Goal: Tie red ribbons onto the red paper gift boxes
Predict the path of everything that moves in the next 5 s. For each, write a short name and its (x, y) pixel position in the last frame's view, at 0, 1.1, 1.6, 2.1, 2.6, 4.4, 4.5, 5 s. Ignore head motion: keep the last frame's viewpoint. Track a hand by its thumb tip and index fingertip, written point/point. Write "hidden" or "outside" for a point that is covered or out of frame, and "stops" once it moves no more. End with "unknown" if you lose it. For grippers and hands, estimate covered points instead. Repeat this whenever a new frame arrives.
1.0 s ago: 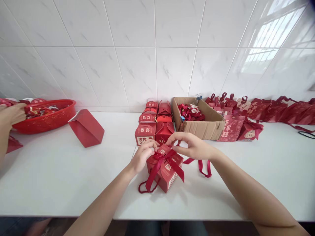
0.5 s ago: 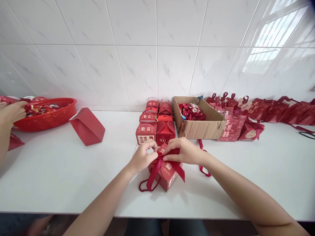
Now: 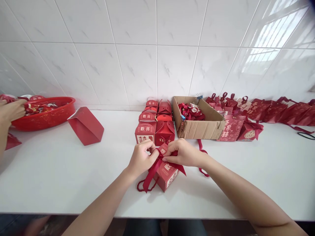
red gift box with ribbon bow: (165, 170) (197, 178) (227, 160) (247, 148) (260, 140) hidden (258, 139) (258, 139)
plain red paper gift box: (87, 126) (87, 126) (87, 126) (87, 126) (87, 126) (146, 138) (170, 144) (177, 146)
left hand: (154, 151)/(150, 155) (157, 144)/(163, 152) (164, 147)/(165, 153) (167, 149)/(168, 153) (170, 150)/(169, 153) (146, 118)/(131, 98) (160, 122)/(150, 106) (171, 135)/(170, 131)
right hand: (164, 159)/(170, 163) (213, 195)/(205, 142) unknown

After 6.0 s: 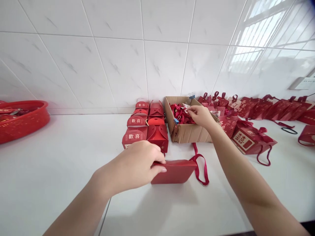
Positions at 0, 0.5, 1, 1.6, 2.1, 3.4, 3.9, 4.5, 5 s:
plain red paper gift box: (173, 172) (177, 178) (171, 172) (164, 166) stops
gold strap handle: hidden hidden hidden (159, 146) (155, 155) hidden hidden hidden hidden
left hand: (163, 166)/(163, 174) (151, 169)/(154, 182) unknown
right hand: (188, 111)/(185, 113) (172, 109)/(174, 110) (183, 94)/(184, 96) (164, 133)/(163, 127) (165, 142)/(162, 136) unknown

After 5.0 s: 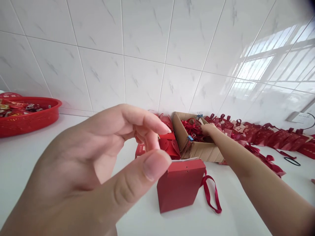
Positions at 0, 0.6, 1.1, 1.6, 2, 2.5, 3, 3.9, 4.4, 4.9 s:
plain red paper gift box: (180, 186) (180, 186) (180, 186) (180, 186) (180, 186) (180, 186) (180, 186) (180, 186) (182, 183) (183, 179)
gold strap handle: hidden hidden hidden hidden hidden hidden hidden (246, 198) (236, 194) (233, 192)
white illustrated card with red characters: hidden hidden hidden hidden (205, 106) (198, 119) (192, 122) (180, 168) (155, 201) (158, 190)
left hand: (145, 154)/(159, 126) (158, 159)/(164, 137) (170, 161)/(179, 145) (166, 162)/(180, 141) (175, 137)/(176, 137) (192, 131)/(185, 117) (188, 123)/(181, 124) (174, 139)/(160, 149) (178, 172)/(160, 177) (175, 168)/(166, 170)
right hand: (198, 133)/(199, 130) (199, 124)/(202, 117) (195, 126)/(195, 123) (194, 128)/(195, 126) (206, 119)/(205, 113) (203, 135)/(202, 128) (204, 138)/(202, 126) (232, 179)/(213, 170) (225, 177)/(207, 169) (224, 175)/(211, 167)

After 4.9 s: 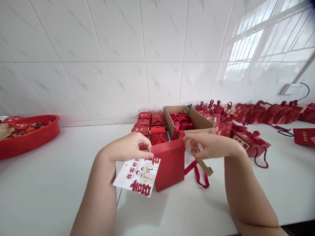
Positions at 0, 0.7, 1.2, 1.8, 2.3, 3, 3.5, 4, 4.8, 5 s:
plain red paper gift box: (169, 165) (168, 164) (168, 166) (169, 168) (169, 166) (166, 168) (165, 172) stops
gold strap handle: (206, 168) (194, 167) (197, 174) (193, 171) (193, 162) (186, 170) (185, 170) (186, 170) (186, 172) (188, 172)
white illustrated card with red characters: (138, 174) (141, 172) (140, 172) (141, 175) (140, 174) (139, 174) (159, 152) (161, 156) (164, 161) (165, 162)
left hand: (153, 155)/(146, 159) (153, 152)/(162, 144) (154, 155)/(164, 151) (156, 159)/(165, 156) (157, 157)/(163, 157) (151, 156)/(155, 156) (153, 138)/(155, 139) unknown
right hand: (199, 155)/(188, 150) (186, 154)/(189, 148) (190, 159)/(174, 150) (187, 155)/(182, 156) (186, 152)/(183, 151) (184, 154)/(186, 157) (182, 153)/(186, 155) (185, 154)/(187, 156) (184, 155)/(184, 157) (184, 155)/(177, 155)

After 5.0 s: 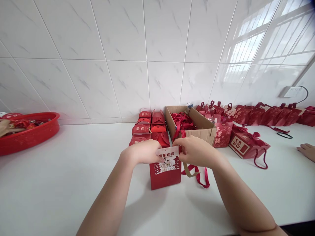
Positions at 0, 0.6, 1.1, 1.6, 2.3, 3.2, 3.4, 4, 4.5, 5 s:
gold strap handle: (190, 171) (192, 180) (190, 176) (172, 164) (170, 162) (171, 161) (171, 161) (172, 159) (173, 160) (166, 168)
left hand: (165, 157)/(155, 157) (165, 164)/(157, 160) (163, 154)/(152, 155) (163, 152)/(151, 154) (160, 154)/(152, 154) (161, 154)/(153, 156) (162, 154)/(152, 155) (162, 153)/(153, 156) (168, 156)/(155, 153) (166, 156)/(157, 152)
right hand: (185, 154)/(179, 154) (185, 161)/(169, 152) (184, 159)/(167, 149) (176, 152)/(171, 153) (171, 150)/(170, 150) (172, 147)/(171, 152) (173, 147)/(172, 152) (170, 145)/(170, 148) (170, 146)/(167, 148) (167, 149)/(167, 150)

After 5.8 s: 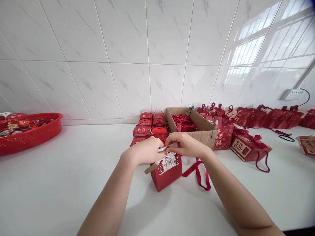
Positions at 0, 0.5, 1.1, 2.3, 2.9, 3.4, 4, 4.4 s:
plain red paper gift box: (166, 171) (166, 167) (166, 167) (155, 158) (155, 161) (153, 153) (159, 151) (162, 153)
gold strap handle: (153, 167) (159, 150) (158, 140) (173, 149) (175, 157) (177, 156) (175, 158) (174, 155)
white illustrated card with red characters: (168, 161) (166, 158) (166, 159) (167, 136) (169, 137) (176, 137) (194, 146) (192, 146)
left hand: (166, 155)/(157, 157) (154, 161)/(150, 154) (150, 131)/(153, 131) (171, 142)/(174, 140) (172, 148)/(179, 148) (177, 159)/(181, 147) (176, 152)/(182, 153) (179, 152)/(179, 152)
right hand: (170, 149)/(167, 149) (169, 146)/(167, 148) (169, 149)/(167, 152) (187, 146)/(179, 155) (187, 150)/(179, 158) (188, 146)/(181, 153) (183, 153)/(184, 143) (186, 148)/(181, 146)

